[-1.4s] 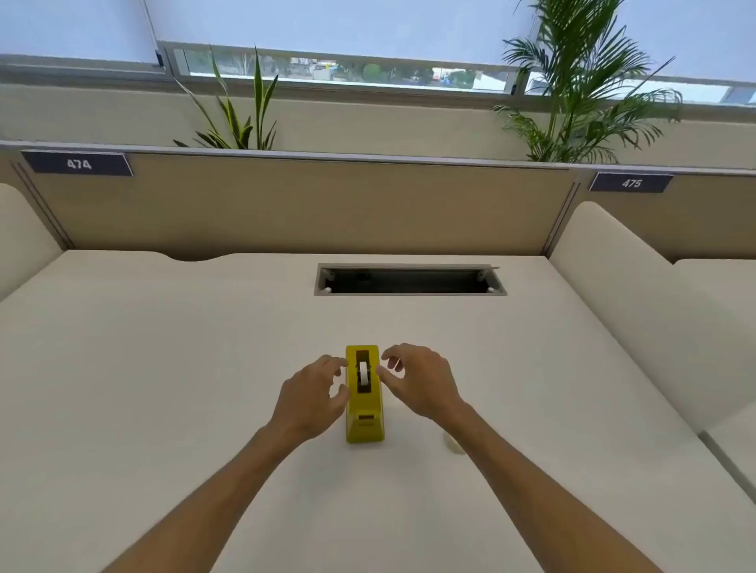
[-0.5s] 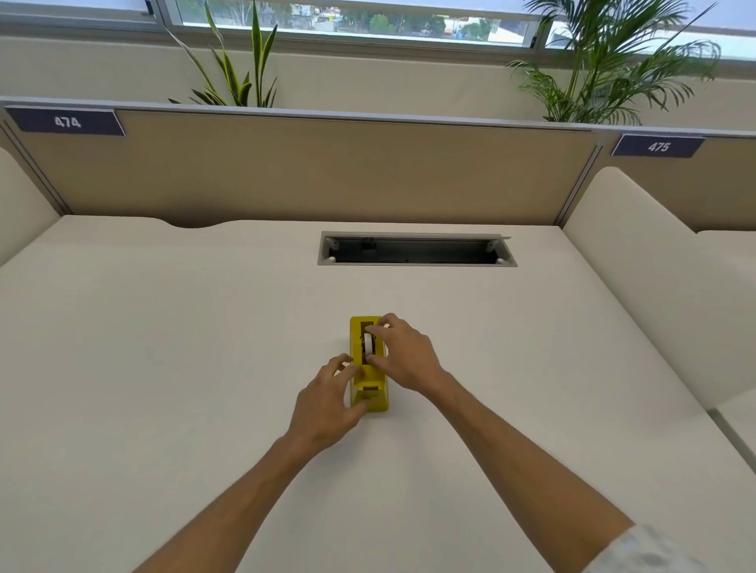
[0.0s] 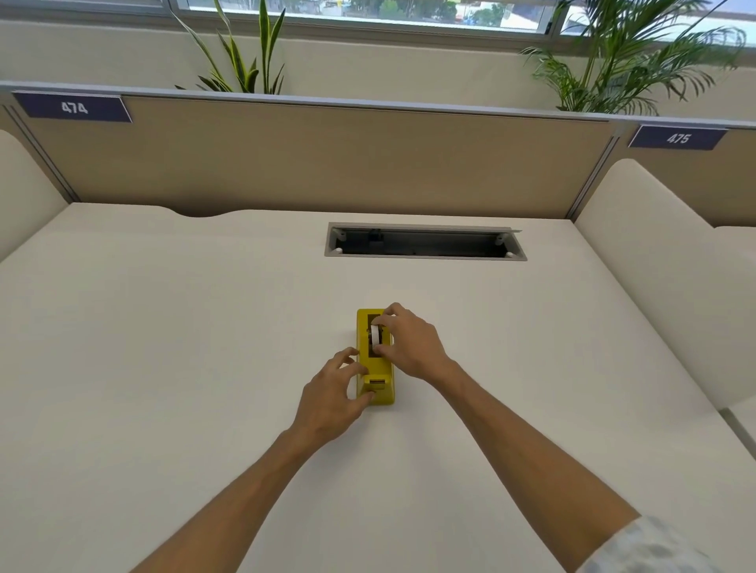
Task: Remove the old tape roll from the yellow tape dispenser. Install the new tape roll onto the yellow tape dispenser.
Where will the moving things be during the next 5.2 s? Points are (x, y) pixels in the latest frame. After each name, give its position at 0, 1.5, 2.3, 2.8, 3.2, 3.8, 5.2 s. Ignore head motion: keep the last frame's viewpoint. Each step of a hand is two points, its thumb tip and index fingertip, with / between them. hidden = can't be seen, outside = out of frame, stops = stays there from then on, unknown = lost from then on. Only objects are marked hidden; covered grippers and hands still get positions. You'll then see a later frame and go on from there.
thin white tape roll: (376, 337) (381, 332) (400, 337) (476, 356) (489, 366) stops
black tape spindle: (371, 338) (374, 330) (377, 332) (375, 333) (378, 334) (398, 349) (380, 369)
left hand: (376, 392)/(368, 372) (370, 333)/(376, 317) (368, 337)/(370, 314) (366, 338)/(369, 320) (370, 339)/(372, 321) (389, 360)/(393, 335) (371, 375)/(380, 354)
right hand: (371, 346)/(374, 320) (377, 343)/(375, 314) (396, 350)/(399, 319) (469, 365)/(478, 332) (482, 375)/(494, 343) (414, 339)/(401, 364) (458, 407)/(469, 382)

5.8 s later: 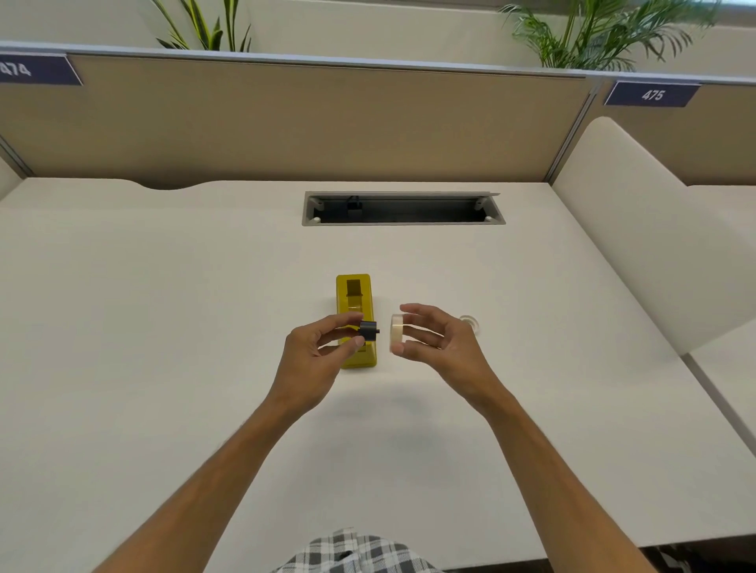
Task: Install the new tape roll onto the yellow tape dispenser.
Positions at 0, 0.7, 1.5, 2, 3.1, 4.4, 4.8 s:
cream tape roll: (397, 333) (384, 328) (380, 327) (381, 329) (358, 296) (355, 290) (354, 290)
black tape spindle: (367, 330) (373, 328) (377, 326) (375, 328) (356, 298) hidden hidden
left hand: (359, 339)/(363, 314) (365, 339)/(370, 315) (365, 338)/(371, 316) (384, 347)/(377, 301) (320, 355)/(299, 323) (306, 361)/(287, 331) (306, 361)/(287, 331)
right hand: (394, 349)/(401, 310) (385, 345)/(386, 308) (361, 328)/(387, 324) (367, 323)/(379, 327) (356, 293)/(365, 304) stops

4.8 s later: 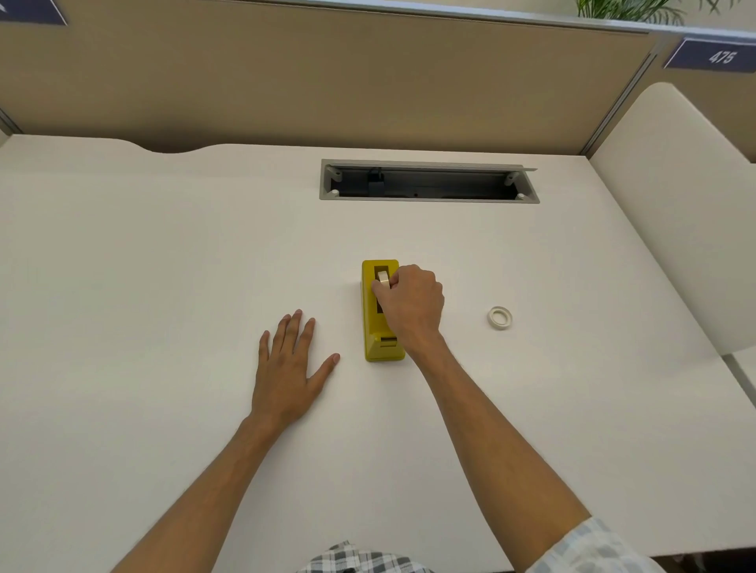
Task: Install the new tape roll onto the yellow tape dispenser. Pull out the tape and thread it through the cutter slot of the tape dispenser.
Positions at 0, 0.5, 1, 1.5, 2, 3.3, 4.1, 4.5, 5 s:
left hand: (331, 354)/(309, 320) (331, 354)/(308, 319) (332, 355)/(308, 319) (349, 323)/(338, 292) (390, 293)/(380, 272) (391, 293)/(379, 265) (392, 297)/(386, 272) (388, 298)/(386, 275) (388, 301)/(391, 277)
right hand: (381, 282)/(393, 295) (376, 290)/(393, 273) (380, 292)/(384, 270) (391, 303)/(391, 291) (400, 316)/(390, 292) (401, 317)/(391, 290) (403, 317)/(392, 291) (402, 316)/(392, 286) (401, 313)/(391, 281)

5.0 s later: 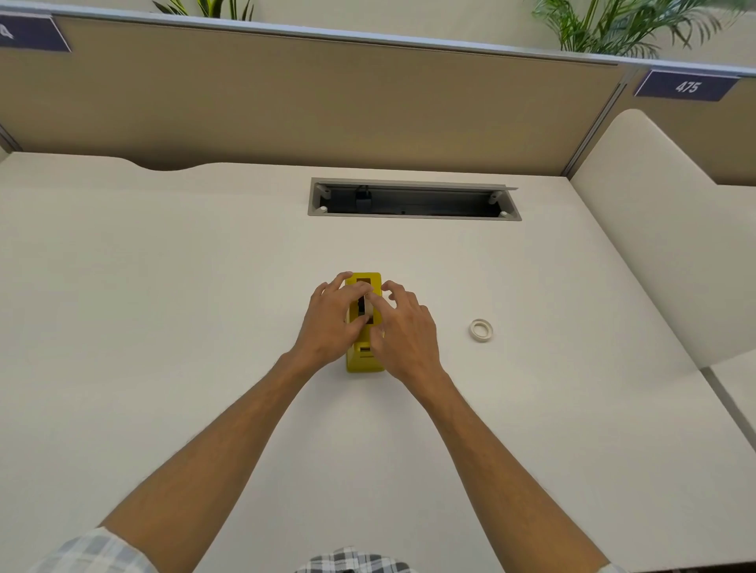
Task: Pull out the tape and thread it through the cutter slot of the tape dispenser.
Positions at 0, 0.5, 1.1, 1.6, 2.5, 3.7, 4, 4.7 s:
right hand: (381, 324)/(372, 293) (380, 324)/(372, 289) (380, 325)/(370, 292) (380, 323)/(370, 295) (379, 322)/(372, 296) (380, 322)/(371, 292) (374, 310)/(370, 290) (371, 296)/(367, 291)

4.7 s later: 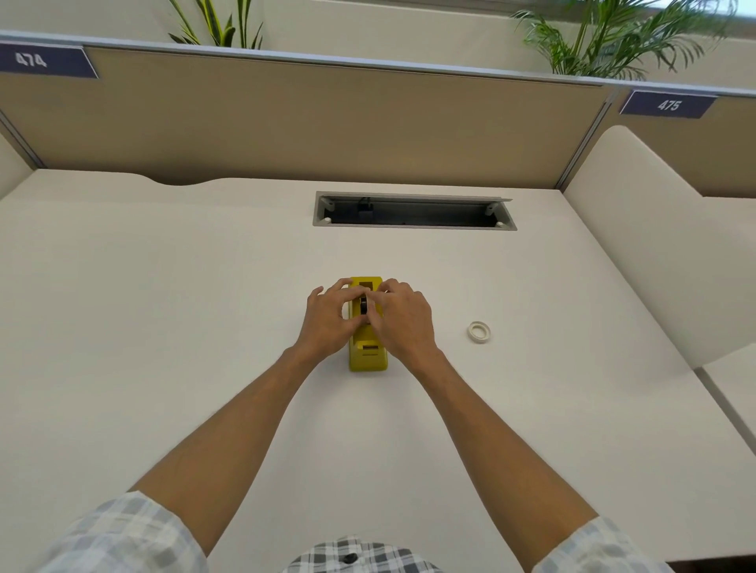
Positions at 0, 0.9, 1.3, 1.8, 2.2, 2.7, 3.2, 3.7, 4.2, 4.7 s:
left hand: (370, 311)/(369, 290) (374, 314)/(369, 290) (374, 317)/(369, 290) (374, 317)/(369, 291) (375, 315)/(367, 290) (360, 319)/(364, 281) (361, 319)/(362, 282) (361, 320)/(358, 291) (358, 315)/(358, 289) (377, 325)/(357, 288)
right hand: (373, 296)/(369, 293) (373, 298)/(374, 301) (374, 299)/(375, 299) (375, 296)/(376, 302) (376, 306)/(377, 306) (375, 319)/(376, 321) (377, 324)/(378, 328) (376, 338)/(376, 338) (379, 351)/(378, 354) (380, 356)/(378, 357)

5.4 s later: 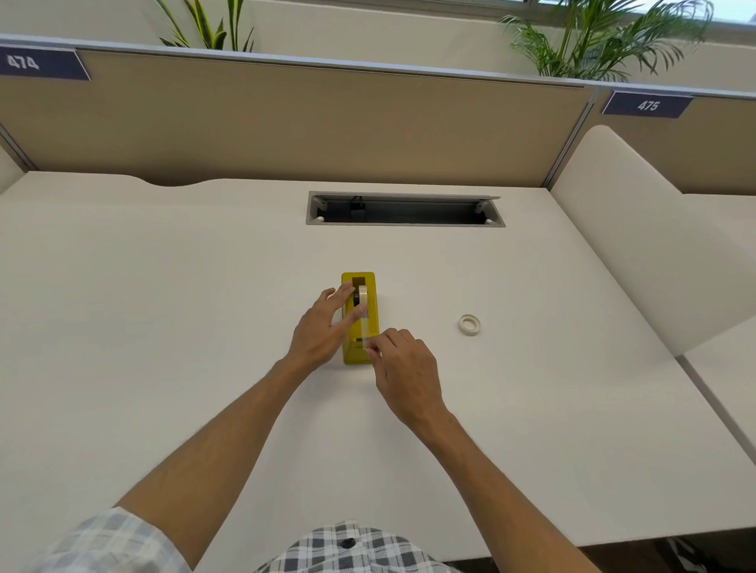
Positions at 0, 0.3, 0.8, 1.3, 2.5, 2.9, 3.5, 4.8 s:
left hand: (365, 308)/(348, 283) (366, 311)/(349, 283) (347, 310)/(348, 283) (359, 309)/(360, 280) (352, 315)/(365, 287) (367, 301)/(370, 289) (367, 306)/(355, 273) (366, 307)/(368, 292)
right hand: (372, 345)/(372, 347) (372, 347)/(373, 348) (369, 348)/(372, 349) (376, 326)/(376, 330) (375, 268)/(374, 267) (373, 264)/(373, 263) (372, 269)/(373, 271) (370, 280)/(371, 283)

